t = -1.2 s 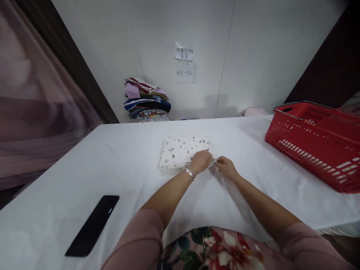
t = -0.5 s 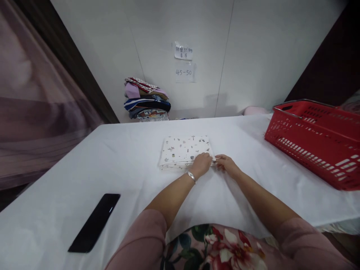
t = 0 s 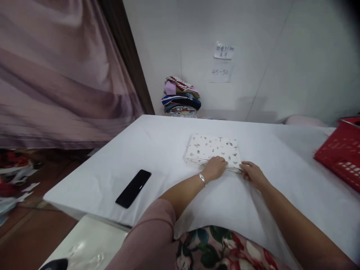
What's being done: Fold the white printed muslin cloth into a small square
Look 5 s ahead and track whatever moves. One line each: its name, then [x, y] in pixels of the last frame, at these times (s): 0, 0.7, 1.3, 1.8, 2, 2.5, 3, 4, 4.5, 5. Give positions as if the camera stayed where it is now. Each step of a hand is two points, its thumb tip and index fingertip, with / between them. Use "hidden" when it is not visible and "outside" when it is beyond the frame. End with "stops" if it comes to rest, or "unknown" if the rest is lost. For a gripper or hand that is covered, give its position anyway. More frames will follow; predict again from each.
white printed muslin cloth: [213, 151] [213, 152] [212, 150] [211, 150] [210, 150] [211, 149] [215, 168] stops
left hand: [224, 167]/[228, 166] [187, 159]/[190, 158] [203, 160]/[204, 161] [203, 164]/[206, 164] [201, 166]/[205, 161] [192, 161]/[200, 156] [202, 190]/[205, 181] [213, 162]/[206, 154] [208, 157]/[203, 149] [208, 157]/[203, 149]
right hand: [239, 165]/[241, 163] [238, 166]/[239, 163] [226, 165]/[222, 162] [227, 168]/[222, 167] [228, 170]/[222, 166] [232, 166]/[221, 162] [248, 195]/[236, 188] [223, 160]/[228, 152] [214, 154]/[220, 145] [216, 157]/[221, 149]

